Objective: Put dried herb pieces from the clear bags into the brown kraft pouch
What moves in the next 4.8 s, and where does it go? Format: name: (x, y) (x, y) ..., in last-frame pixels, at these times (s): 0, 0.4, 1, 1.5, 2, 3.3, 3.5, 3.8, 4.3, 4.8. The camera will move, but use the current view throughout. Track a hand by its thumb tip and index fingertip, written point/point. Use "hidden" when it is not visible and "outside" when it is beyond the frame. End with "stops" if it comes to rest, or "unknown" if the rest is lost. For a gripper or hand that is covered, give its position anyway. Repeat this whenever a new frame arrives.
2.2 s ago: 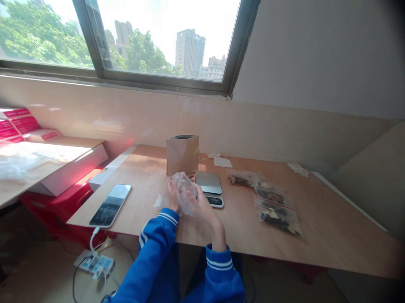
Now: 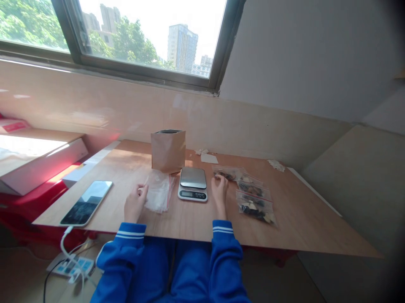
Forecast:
clear zip bag: (158, 191) (162, 189) (149, 196) stops
clear zip bag of dried herbs: (228, 174) (225, 173) (215, 198) (179, 192) (165, 187) (183, 187) (176, 189) stops
left hand: (148, 187)/(147, 188) (161, 192)/(163, 185) (178, 191)/(180, 183) (179, 191)/(174, 198) (172, 186)/(174, 193) (165, 185)/(174, 187) (166, 187)/(179, 187) (164, 185)/(175, 187) (170, 190)/(174, 187) (166, 187)/(172, 190)
right hand: (214, 179)/(215, 177) (218, 179)/(216, 177) (237, 188)/(236, 186) (186, 186)/(197, 179) (171, 189)/(170, 193) (203, 181)/(195, 184) (194, 183)/(191, 181) (179, 190)/(178, 187) (169, 194)/(172, 181) (169, 192)/(168, 187)

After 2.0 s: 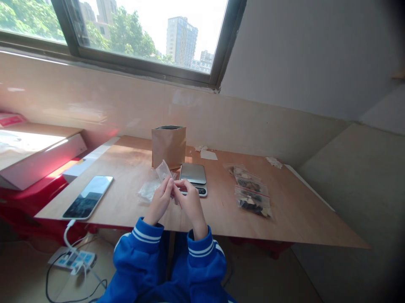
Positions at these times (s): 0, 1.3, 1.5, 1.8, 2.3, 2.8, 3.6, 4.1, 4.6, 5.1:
clear zip bag of dried herbs: (168, 181) (186, 180) (180, 182) (180, 180) (177, 182) (178, 180) (168, 181) (158, 184) (156, 182) (156, 182)
bunch of dried herb pieces: hidden hidden hidden hidden hidden (177, 190) (187, 180) (190, 168) (171, 130) (168, 128)
left hand: (174, 181)/(176, 187) (167, 179)/(175, 181) (167, 181)/(180, 182) (166, 180)/(177, 182) (172, 185)/(175, 182) (167, 182)/(173, 185) (157, 178)/(167, 184) (146, 185)/(154, 181) stops
right hand: (174, 183)/(172, 187) (205, 176)/(197, 179) (195, 177)/(193, 176) (181, 184)/(180, 181) (171, 189)/(173, 176) (171, 187)/(170, 181) (186, 180)/(184, 178) (190, 167)/(187, 166) (174, 130)/(167, 128) (173, 127)/(165, 127)

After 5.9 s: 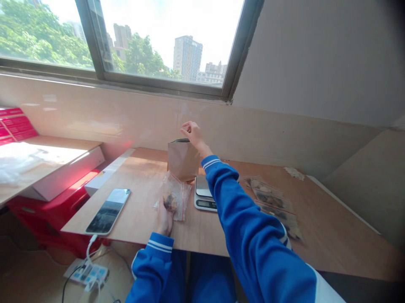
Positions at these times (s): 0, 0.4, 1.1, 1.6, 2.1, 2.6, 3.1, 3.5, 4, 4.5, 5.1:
bunch of dried herb pieces: hidden hidden hidden hidden (174, 199) (170, 203) (180, 186) (195, 138) (187, 139) hidden hidden
left hand: (164, 198)/(171, 194) (164, 198)/(171, 193) (165, 197)/(172, 192) (168, 195)/(172, 190) (168, 196)/(171, 196) (169, 199)/(168, 200) (167, 197)/(168, 199) (167, 197)/(168, 200) (169, 196)/(168, 200) (170, 197)/(168, 200) (172, 196)/(171, 195)
right hand: (181, 130)/(182, 128) (180, 137)/(181, 138) (188, 138)/(186, 141) (174, 188)/(174, 191) (170, 212)/(171, 202) (168, 209)/(168, 208) (177, 192)/(174, 186) (189, 139)/(190, 133) (185, 141)/(182, 137) (179, 142)/(182, 146) (186, 176)/(189, 183)

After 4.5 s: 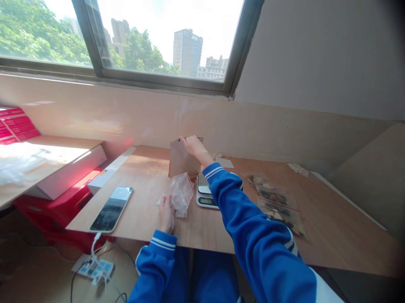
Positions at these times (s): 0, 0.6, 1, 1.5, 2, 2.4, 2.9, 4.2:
clear zip bag of dried herbs: (180, 194) (183, 194) (190, 192) (190, 194) (182, 197) (182, 195) (185, 203) (185, 203)
clear zip bag of dried herbs: (283, 220) (283, 220) (283, 220) (283, 220) (289, 221) (289, 222) (229, 213) (198, 202)
left hand: (172, 195)/(171, 198) (175, 194)/(173, 193) (180, 195)/(177, 197) (174, 192)/(171, 188) (171, 198)/(170, 190) (184, 204)/(183, 193) (211, 205)/(208, 205) (201, 200)/(199, 207)
right hand: (181, 139)/(183, 143) (188, 174)/(191, 180) (199, 180)/(197, 180) (193, 205)/(196, 190) (262, 215)/(265, 209) (275, 215)/(271, 209) (237, 193)/(232, 190) (202, 198)/(200, 202)

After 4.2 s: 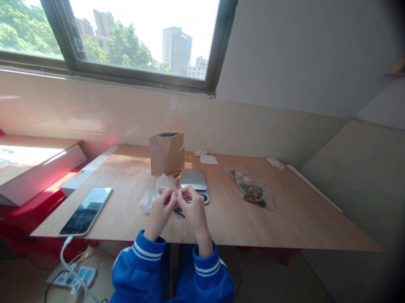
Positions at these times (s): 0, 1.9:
left hand: (178, 195)/(177, 202) (156, 184)/(167, 188)
right hand: (178, 192)/(177, 196) (163, 189)/(163, 187)

